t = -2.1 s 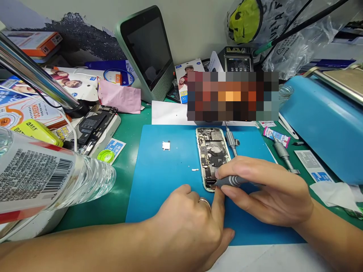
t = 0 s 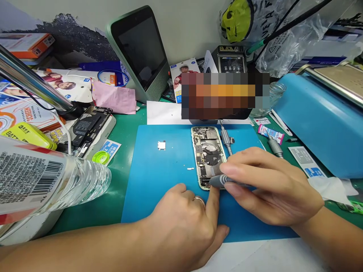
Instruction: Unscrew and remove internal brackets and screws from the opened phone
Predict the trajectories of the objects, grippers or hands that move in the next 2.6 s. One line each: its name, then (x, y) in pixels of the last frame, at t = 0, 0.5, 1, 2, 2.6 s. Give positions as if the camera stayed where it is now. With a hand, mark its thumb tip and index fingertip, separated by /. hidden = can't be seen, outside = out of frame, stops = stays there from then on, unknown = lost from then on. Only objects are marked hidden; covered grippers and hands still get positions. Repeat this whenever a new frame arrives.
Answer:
right hand: (228, 177)/(217, 174) (226, 184)/(216, 184) (226, 186)/(221, 186) (228, 184)/(225, 178) (225, 184)/(221, 181)

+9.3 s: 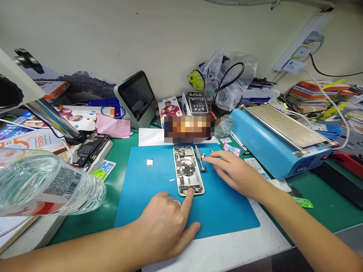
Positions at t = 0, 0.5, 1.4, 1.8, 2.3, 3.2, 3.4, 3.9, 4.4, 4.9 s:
gray precision screwdriver: (213, 153) (215, 156) (218, 164) (218, 164) (218, 164) (217, 158) (216, 158) (216, 158) (216, 158) (211, 158)
gray precision screwdriver: (199, 156) (200, 155) (241, 177) (275, 190) (225, 162) (224, 156) (224, 156) (226, 158) (225, 159) (220, 158)
right hand: (217, 165)/(204, 161) (210, 164)/(203, 168) (230, 172)/(228, 176) (248, 175)/(242, 174) (222, 177)/(217, 162) (216, 171)/(215, 171) (217, 170)/(217, 171) (218, 172)/(218, 173) (218, 172)/(219, 173) (217, 172)/(216, 172)

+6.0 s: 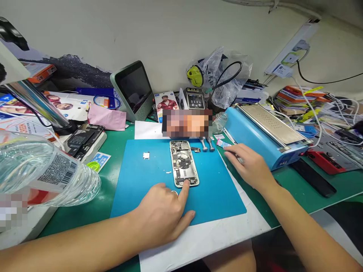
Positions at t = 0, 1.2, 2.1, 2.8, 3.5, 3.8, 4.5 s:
gray precision screwdriver: (236, 156) (235, 159) (236, 151) (231, 162) (205, 154) (212, 152) (239, 144)
right hand: (225, 153)/(221, 151) (232, 155)/(222, 148) (236, 151)/(234, 147) (224, 160)/(223, 160) (198, 153)/(196, 145) (206, 149)/(203, 143) (228, 137)/(224, 133)

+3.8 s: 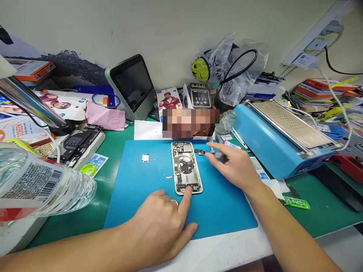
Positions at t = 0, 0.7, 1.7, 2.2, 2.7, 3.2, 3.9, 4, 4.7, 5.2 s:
gray precision screwdriver: (218, 156) (250, 148) hidden hidden hidden (256, 151) (210, 156) (210, 155) (213, 179) (208, 182)
small black and silver phone component: (200, 152) (200, 152) (200, 152) (200, 152) (200, 152) (200, 152) (199, 152) (199, 152) (196, 180) (194, 185)
right hand: (211, 152)/(208, 145) (238, 140)/(233, 135) (222, 146)/(212, 140) (217, 151)/(208, 144) (212, 154)/(206, 153) (275, 135)/(251, 139) (203, 155)/(199, 148) (204, 154)/(199, 150) (200, 182)/(194, 178) (198, 186)/(191, 184)

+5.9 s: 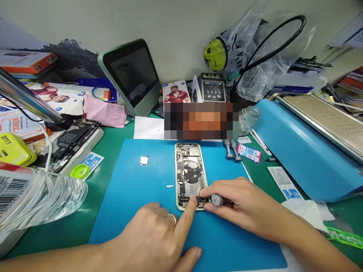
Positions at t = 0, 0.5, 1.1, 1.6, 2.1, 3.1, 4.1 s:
gray precision screwdriver: (220, 200) (219, 201) (224, 178) (231, 178) (222, 201) (261, 171) (238, 179)
right hand: (207, 203)/(199, 201) (207, 203)/(201, 203) (223, 175)/(208, 176) (218, 181)/(207, 169) (210, 205)/(199, 196) (238, 165)/(240, 164) (230, 180)/(233, 157)

